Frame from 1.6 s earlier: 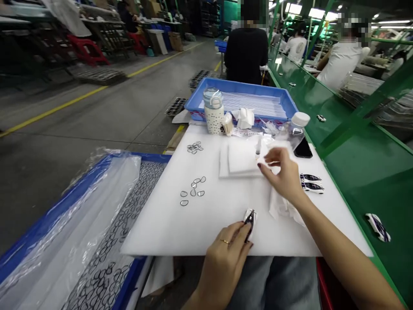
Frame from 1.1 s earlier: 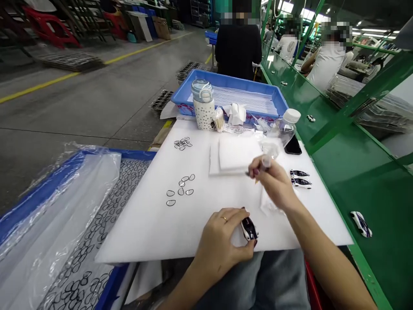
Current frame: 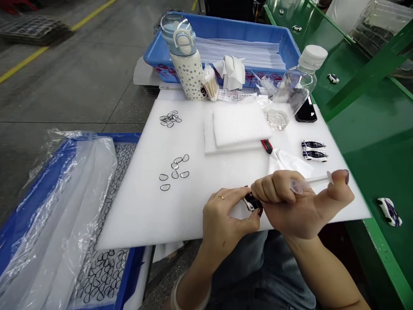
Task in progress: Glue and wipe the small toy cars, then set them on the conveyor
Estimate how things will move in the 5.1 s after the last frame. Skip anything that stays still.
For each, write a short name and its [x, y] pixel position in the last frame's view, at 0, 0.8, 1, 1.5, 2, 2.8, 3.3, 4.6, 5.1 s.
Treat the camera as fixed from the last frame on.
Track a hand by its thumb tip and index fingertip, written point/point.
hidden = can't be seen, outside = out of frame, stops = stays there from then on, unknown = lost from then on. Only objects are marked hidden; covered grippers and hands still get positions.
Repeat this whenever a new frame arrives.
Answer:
white and black toy car: [252, 203] [253, 202] [255, 211] [251, 200] [251, 194] [251, 194] [251, 194] [248, 197] [249, 198]
clear glue syringe: [300, 184] [289, 194] [277, 107] [258, 115] stops
white wiping cloth: [287, 162] [287, 162] [287, 162] [287, 162] [318, 173] [279, 211] [253, 210] [263, 198] [271, 195]
black-rimmed clear window piece: [185, 174] [185, 174] [185, 174] [185, 174] [202, 184] [247, 209] [239, 210] hidden hidden
left hand: [250, 207]/[254, 196] [251, 207]/[255, 195] [250, 218]/[257, 198] [241, 211]/[250, 194] [185, 173]/[191, 173] [248, 207]/[250, 203] [244, 209]/[245, 205] [245, 201]/[250, 189] [246, 207]/[261, 185]
right hand: [355, 163]/[296, 200] [377, 169]/[300, 206] [302, 73]/[266, 121] [278, 153]/[278, 159] [327, 147]/[317, 153] [257, 211]/[260, 218] [254, 220]/[247, 218] [257, 197]/[256, 201] [273, 200]/[267, 198]

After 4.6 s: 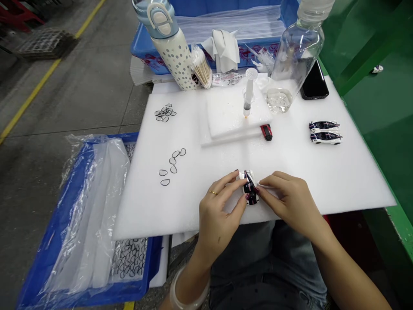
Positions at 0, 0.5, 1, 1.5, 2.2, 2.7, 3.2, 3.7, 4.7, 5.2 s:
white and black toy car: [250, 188] [251, 188] [253, 191] [269, 179] [404, 194] [404, 194] [404, 194] [404, 194] hidden hidden
white and black toy car: [378, 69] [378, 69] [378, 69] [378, 69] [383, 80] outside [374, 146] [263, 198] [251, 183] [253, 182]
clear glue syringe: [248, 95] [248, 95] [248, 95] [248, 95] [248, 95] [248, 95] [248, 95] [284, 104] hidden hidden
white wiping cloth: [265, 188] [273, 184] [258, 207] [292, 154] stops
left hand: [244, 192]/[248, 179] [246, 198]/[260, 175] [237, 188]/[254, 180] [230, 185]/[241, 179] unknown
right hand: [258, 188]/[257, 191] [274, 191]/[267, 188] [264, 203]/[254, 198] [275, 179]/[272, 157] [382, 88]/[389, 82] [411, 131]/[412, 121] [252, 149]/[253, 146] [253, 106]/[250, 110] unknown

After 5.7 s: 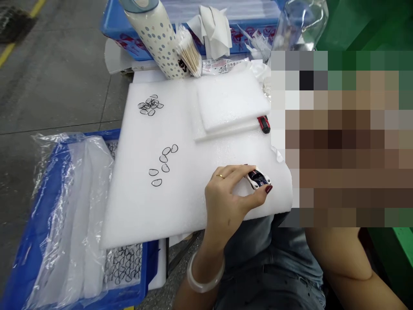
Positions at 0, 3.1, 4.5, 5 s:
white wiping cloth: hidden outside [288, 168] [281, 184]
black-rimmed clear window piece: [157, 183] hidden [249, 192] [261, 186]

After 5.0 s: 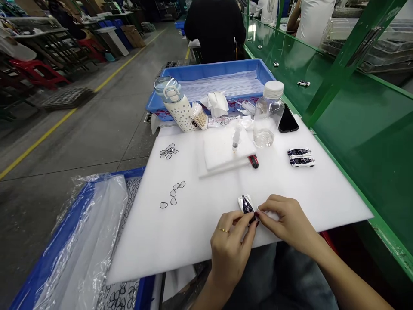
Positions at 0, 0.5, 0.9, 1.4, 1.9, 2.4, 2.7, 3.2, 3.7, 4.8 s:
white and black toy car: [248, 208] [248, 211] [249, 212] [251, 215] [250, 219] [275, 199] [363, 164] [379, 183] stops
white and black toy car: [302, 162] [302, 162] [302, 162] [302, 162] [302, 162] [302, 162] [302, 162] [307, 164] [241, 216] [241, 206]
clear glue syringe: [236, 136] [236, 136] [236, 136] [236, 136] [236, 136] [236, 136] [236, 136] [236, 136] [237, 138] [258, 186]
white wiping cloth: [270, 214] [268, 214] [267, 212] [270, 211] [266, 225] [280, 178] stops
left hand: [251, 220]/[256, 213] [247, 216]/[245, 201] [244, 215]/[245, 198] [245, 220]/[253, 202] [241, 217]/[248, 205] [229, 209]/[230, 197] [234, 210]/[236, 205] [241, 219]/[238, 204] [242, 226]/[244, 198] [245, 206]/[242, 203]
right hand: [259, 211]/[255, 215] [259, 211]/[255, 215] [256, 210]/[254, 215] [267, 210]/[262, 211] [259, 231]/[254, 228] [279, 201]/[276, 181] [361, 163]/[377, 151] [290, 169]/[312, 144] [232, 149]/[237, 143] [250, 176]/[262, 201]

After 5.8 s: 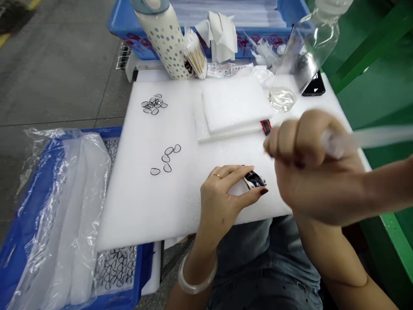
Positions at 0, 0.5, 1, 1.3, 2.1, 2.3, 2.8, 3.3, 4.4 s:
clear glue syringe: [260, 100] [246, 86] stops
white wiping cloth: [313, 148] [313, 148] [299, 158] [310, 162] [380, 180] [334, 187] [275, 191] [289, 182] [272, 182]
black-rimmed clear window piece: [167, 167] [167, 167] hidden hidden [170, 167] [241, 195] [253, 196] [257, 197] hidden
left hand: [261, 184]/[256, 170] [255, 195]/[258, 174] [154, 165]/[168, 162] [163, 163]/[174, 163] [173, 167]/[181, 167] [241, 197]/[238, 190] [253, 201]/[252, 190] [259, 200]/[255, 189] [247, 186]/[250, 175]

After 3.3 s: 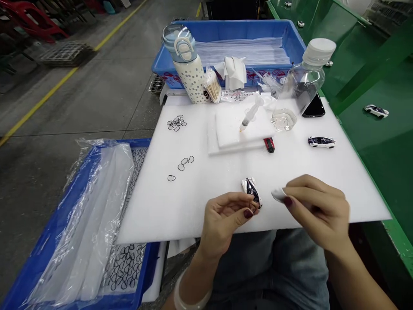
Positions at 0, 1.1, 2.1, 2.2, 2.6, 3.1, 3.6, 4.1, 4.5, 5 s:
white wiping cloth: [280, 195] [271, 196] [262, 195] [261, 195] [261, 197] [264, 199] [261, 204] [289, 162] stops
left hand: [255, 209]/[253, 200] [248, 198]/[251, 188] [252, 200]/[255, 185] [248, 197]/[255, 184] [247, 197]/[255, 186] [249, 196]/[257, 187] [238, 193]/[256, 186] [231, 188]/[242, 179] [249, 198]/[255, 185] [248, 197]/[253, 186]
right hand: [284, 197]/[274, 199] [260, 193]/[261, 196] [266, 200]/[261, 196] [264, 199]/[261, 196] [262, 200]/[259, 198] [265, 203]/[260, 200] [258, 211]/[254, 210] [245, 195]/[250, 174] [266, 204]/[258, 196] [262, 205]/[258, 198]

